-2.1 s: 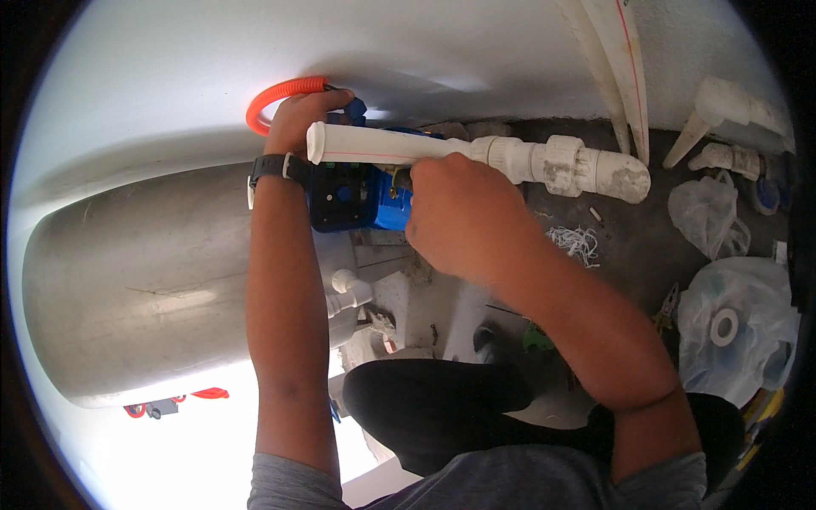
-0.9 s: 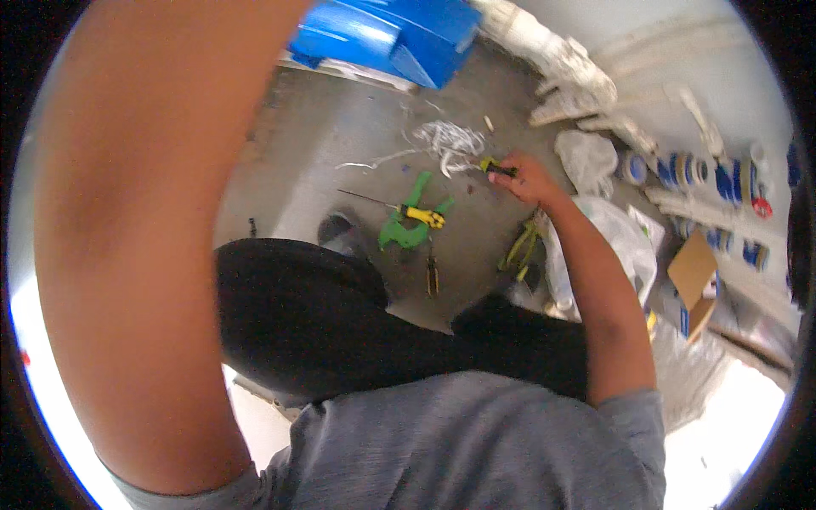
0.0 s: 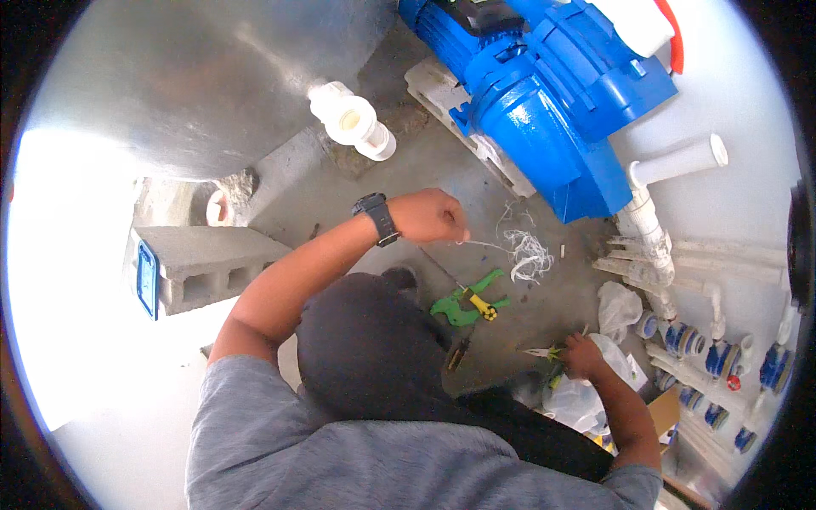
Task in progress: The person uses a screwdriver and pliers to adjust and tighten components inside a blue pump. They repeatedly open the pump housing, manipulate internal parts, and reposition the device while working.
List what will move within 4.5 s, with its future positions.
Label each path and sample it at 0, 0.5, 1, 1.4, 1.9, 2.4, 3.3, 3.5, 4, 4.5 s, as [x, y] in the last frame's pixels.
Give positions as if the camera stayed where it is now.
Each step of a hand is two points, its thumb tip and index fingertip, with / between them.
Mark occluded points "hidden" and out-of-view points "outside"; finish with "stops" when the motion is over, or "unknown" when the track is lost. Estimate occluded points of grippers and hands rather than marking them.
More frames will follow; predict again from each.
needle-nose pliers with green and black handles: [551, 353] [561, 356] hidden hidden hidden hidden [568, 342] stops
blue water pump: [542, 102] [542, 102] [549, 105] [544, 103] [550, 103] [539, 108] [539, 127] [553, 136] [567, 143] [567, 143]
pale concrete block: [462, 125] [462, 125] [462, 125] [459, 126] [454, 122] [456, 125] hidden hidden [561, 179] [561, 179]
left hand: [466, 239]/[458, 228] [457, 122]/[466, 133] [452, 114]/[465, 128] [495, 177]/[497, 170] [513, 178]/[512, 170] [497, 201]/[503, 197] [472, 174]/[473, 170] [460, 176]/[464, 166] [385, 231]/[380, 224] [331, 271]/[325, 276]
right hand: [566, 368]/[560, 358] [575, 363]/[580, 356] [601, 230]/[593, 218] [609, 199]/[600, 184] [615, 197]/[600, 177] [604, 208]/[593, 188] [572, 227]/[563, 210] [562, 229]/[551, 213] [567, 321]/[563, 322] [587, 377]/[590, 371]

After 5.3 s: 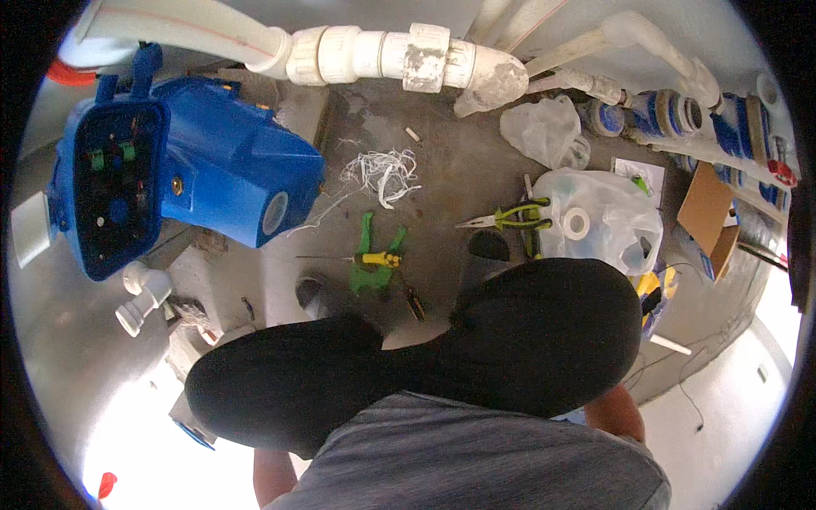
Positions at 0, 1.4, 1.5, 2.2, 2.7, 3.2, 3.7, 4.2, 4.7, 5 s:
needle-nose pliers with green and black handles: [502, 219] [497, 220] [492, 220] [255, 142] [245, 132] [280, 160] [524, 205] [564, 216] [564, 210] [564, 204]
left hand: [261, 341]/[276, 344] [50, 376]/[43, 337] unknown
right hand: [648, 262]/[650, 260] [513, 238]/[513, 217] [514, 244]/[514, 219] [313, 184]/[301, 162] [307, 180]/[306, 152] [341, 206]/[338, 183] [530, 235]/[535, 217] [558, 239]/[571, 222] [497, 234]/[510, 218] [370, 234]/[359, 198]

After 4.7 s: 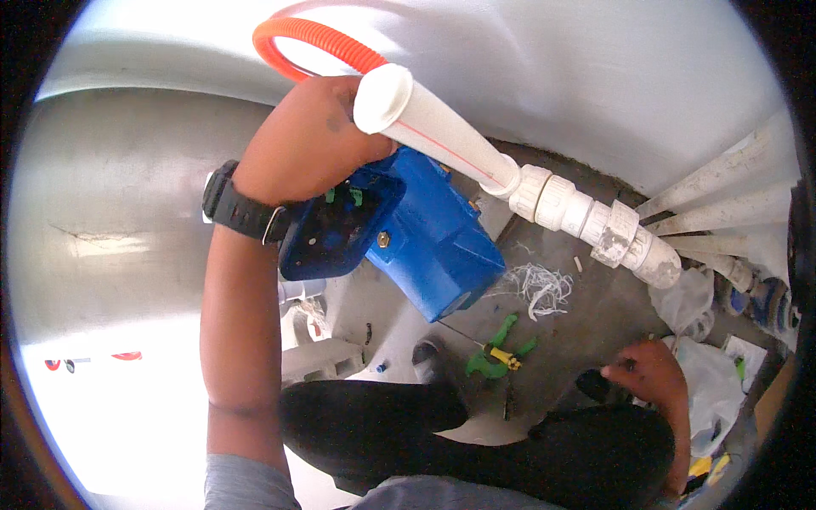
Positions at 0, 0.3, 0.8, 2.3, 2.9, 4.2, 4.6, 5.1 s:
black and yellow screwdriver: [509, 403] [509, 403] [509, 403] [509, 403] [487, 407] [385, 289] [378, 289] [384, 284]
left hand: [387, 142]/[387, 111] [396, 143]/[391, 110] [392, 135]/[389, 110] [344, 367]/[313, 351] [416, 356]/[410, 353] [364, 293]/[366, 266] [350, 286]/[361, 268] [359, 283]/[366, 267]
right hand: [604, 379]/[621, 368] [511, 343]/[515, 306] [471, 313]/[496, 266] [525, 383]/[529, 373] [507, 405]/[487, 400] [378, 322]/[394, 284] [370, 326]/[389, 283] [368, 316]/[390, 276]

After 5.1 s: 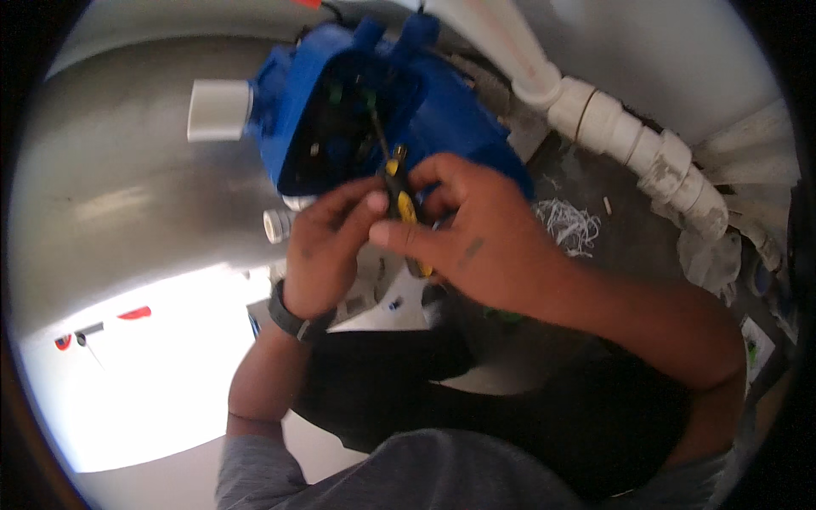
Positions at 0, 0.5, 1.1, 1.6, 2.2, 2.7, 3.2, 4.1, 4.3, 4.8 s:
black and yellow screwdriver: [403, 204] [422, 217] [426, 205] [426, 201] [426, 198] [399, 205] [392, 204] [389, 203] [399, 199] [392, 206]
left hand: [373, 202]/[381, 187] [370, 209]/[405, 179] [378, 180]/[415, 175] [387, 183]/[416, 158] [389, 187]/[415, 169] [357, 204]/[398, 215] [399, 265]/[386, 258] [397, 262]/[369, 255] [407, 261]/[382, 255] [391, 262]/[393, 262]
right hand: [384, 240]/[409, 195] [359, 240]/[417, 199] [376, 216]/[412, 197] [369, 222]/[414, 195] [369, 217]/[417, 186] [361, 208]/[403, 194] [356, 187]/[391, 215] [367, 194]/[396, 212] [371, 192]/[405, 205] [350, 199]/[401, 210]

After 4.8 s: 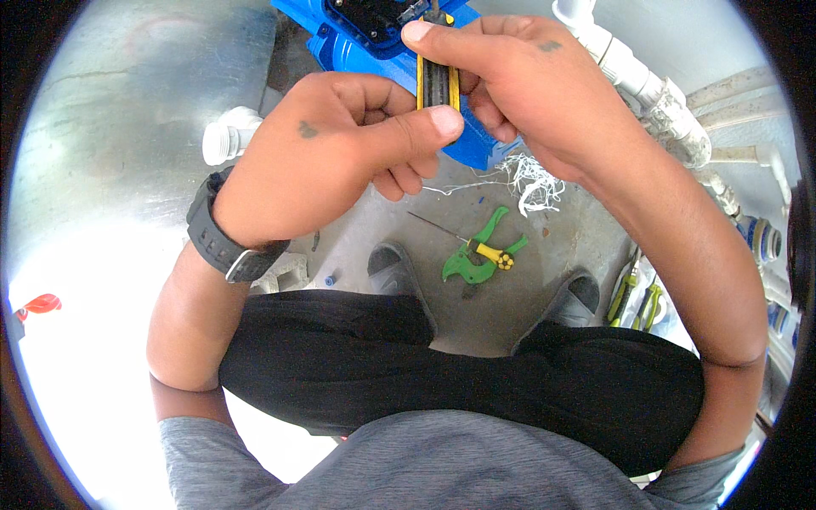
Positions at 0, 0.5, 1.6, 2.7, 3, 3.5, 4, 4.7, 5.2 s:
black and yellow screwdriver: [437, 76] [434, 82] [454, 80] [425, 86] [432, 85] [442, 83] [441, 83] [444, 81] [436, 82]
left hand: [460, 122]/[424, 151] [420, 98]/[435, 140] [422, 88]/[477, 104] [400, 92]/[441, 112] [400, 79]/[456, 99] [459, 105]/[442, 115] [417, 90]/[458, 87] [453, 105]/[452, 113] [406, 87]/[466, 74]
right hand: [400, 44]/[450, 81] [389, 60]/[434, 95] [391, 50]/[444, 84] [405, 59]/[414, 86] [402, 52]/[429, 85] [392, 63]/[458, 86] [412, 46]/[447, 83] [396, 48]/[452, 86] [416, 38]/[439, 76]

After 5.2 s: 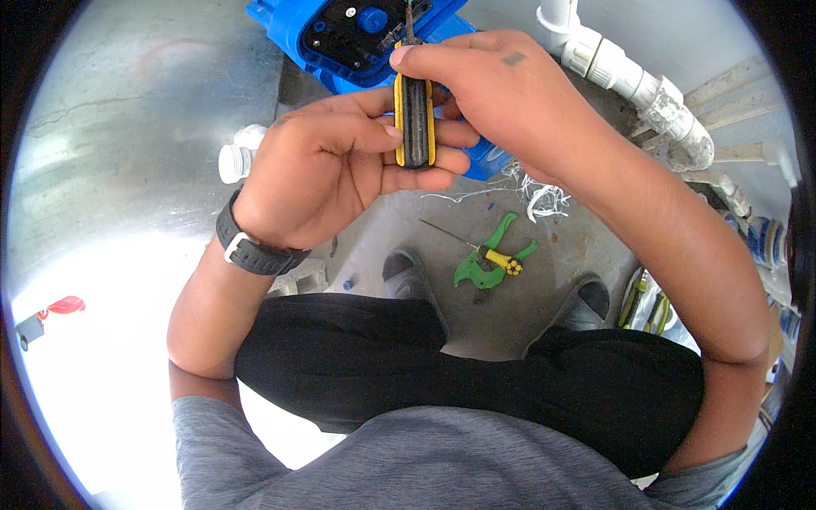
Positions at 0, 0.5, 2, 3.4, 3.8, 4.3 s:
needle-nose pliers with green and black handles: [664, 305] [664, 305] [664, 305] [661, 301] [676, 302] [619, 155]
black and yellow screwdriver: [413, 107] [430, 100] [523, 320] [546, 306] stops
left hand: [386, 115]/[447, 94] [422, 130]/[427, 131] outside unknown
right hand: [394, 65]/[425, 96] [373, 73]/[428, 94] [524, 306]/[539, 304] [651, 315]/[668, 306] [670, 325]/[680, 314] [640, 211]/[633, 185]

